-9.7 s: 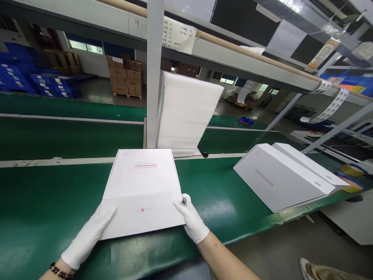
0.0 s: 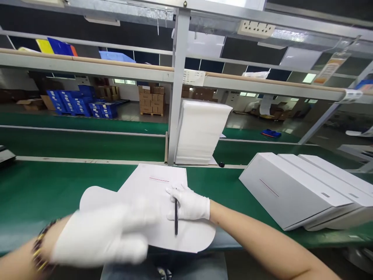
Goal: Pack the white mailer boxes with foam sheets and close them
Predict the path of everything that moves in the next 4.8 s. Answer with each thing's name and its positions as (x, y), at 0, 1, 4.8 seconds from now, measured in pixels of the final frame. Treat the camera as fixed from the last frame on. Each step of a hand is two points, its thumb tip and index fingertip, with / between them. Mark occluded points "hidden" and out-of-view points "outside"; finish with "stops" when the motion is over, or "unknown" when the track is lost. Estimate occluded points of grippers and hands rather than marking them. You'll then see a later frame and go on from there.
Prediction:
white mailer box: (153, 206) (166, 175) (153, 196)
black pen: (176, 215) (177, 190) (189, 148)
left hand: (144, 235)/(153, 196) (158, 191)/(157, 171) unknown
right hand: (169, 221)/(170, 201) (173, 193)/(175, 175) (177, 148)/(182, 157)

